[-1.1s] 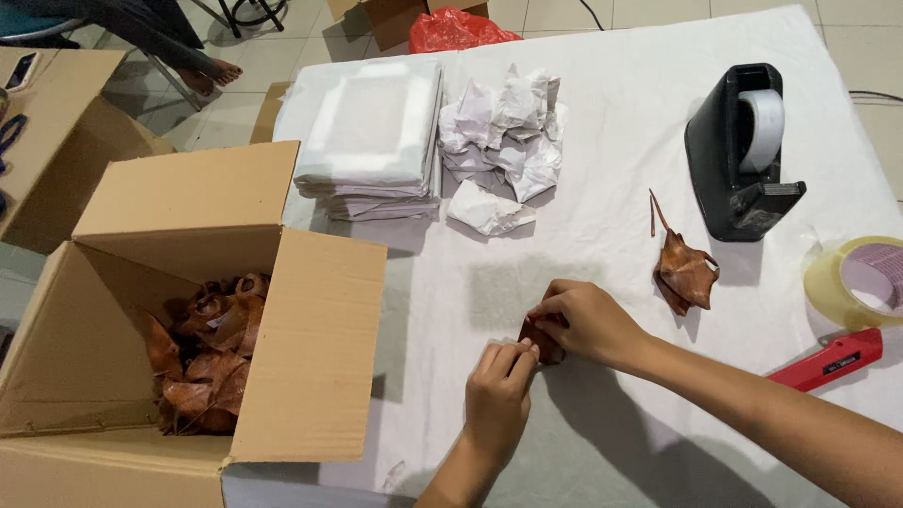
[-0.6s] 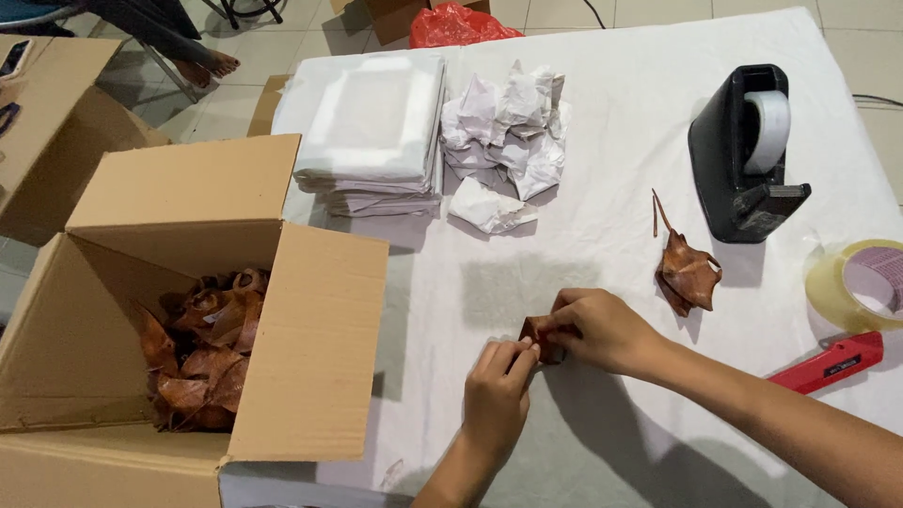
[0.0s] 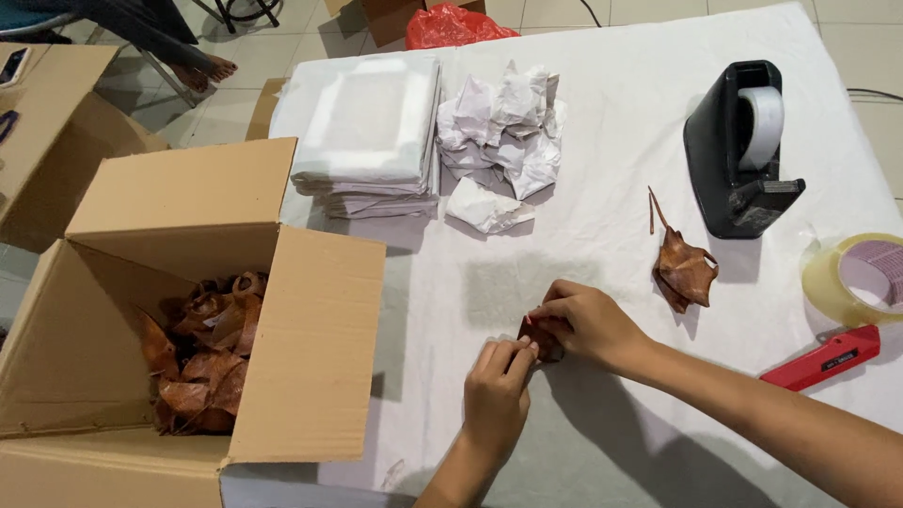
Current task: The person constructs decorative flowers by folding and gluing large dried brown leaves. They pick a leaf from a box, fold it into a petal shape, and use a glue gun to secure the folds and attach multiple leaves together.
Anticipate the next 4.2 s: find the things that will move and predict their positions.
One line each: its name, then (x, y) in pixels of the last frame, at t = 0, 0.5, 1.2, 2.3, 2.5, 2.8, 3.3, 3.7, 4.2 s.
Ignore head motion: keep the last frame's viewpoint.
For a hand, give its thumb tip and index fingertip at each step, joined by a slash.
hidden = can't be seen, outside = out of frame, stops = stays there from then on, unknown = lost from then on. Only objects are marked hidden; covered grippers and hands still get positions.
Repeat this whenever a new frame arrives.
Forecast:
small red wad: (531, 319) (554, 336) (532, 320) (563, 333) (562, 333) (563, 333) (564, 332) (564, 334) hidden
right hand: (540, 323)/(529, 318) (566, 337)/(554, 340) (543, 322)/(531, 317) (574, 337)/(555, 332) (568, 340)/(555, 332) (554, 325)/(564, 326) (569, 343)/(576, 342) (569, 345)/(574, 340) (569, 319)/(561, 323)

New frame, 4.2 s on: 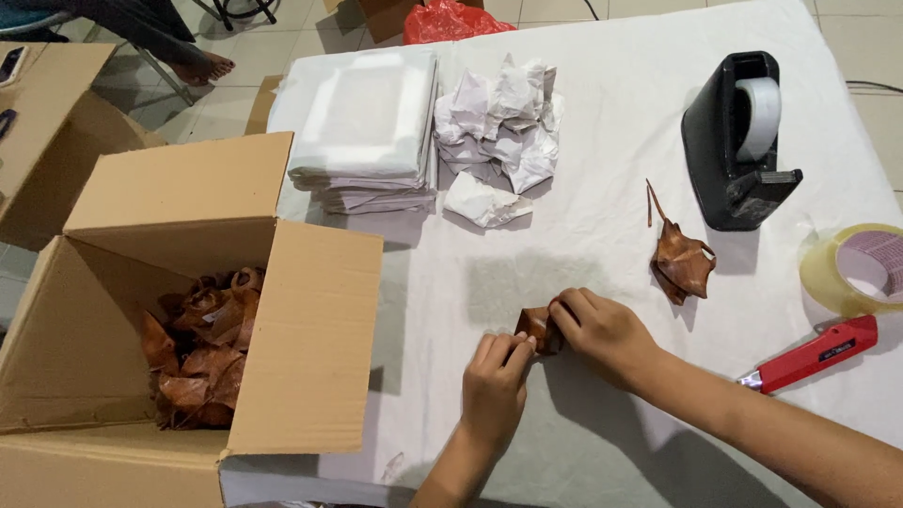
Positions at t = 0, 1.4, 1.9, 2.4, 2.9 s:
small red wad: hidden (547, 330) (530, 308) (551, 317) (556, 303)
right hand: (569, 311)/(561, 315) (560, 335)/(549, 335) (538, 314)/(530, 307) (565, 333)/(553, 318) (576, 321)/(566, 321)

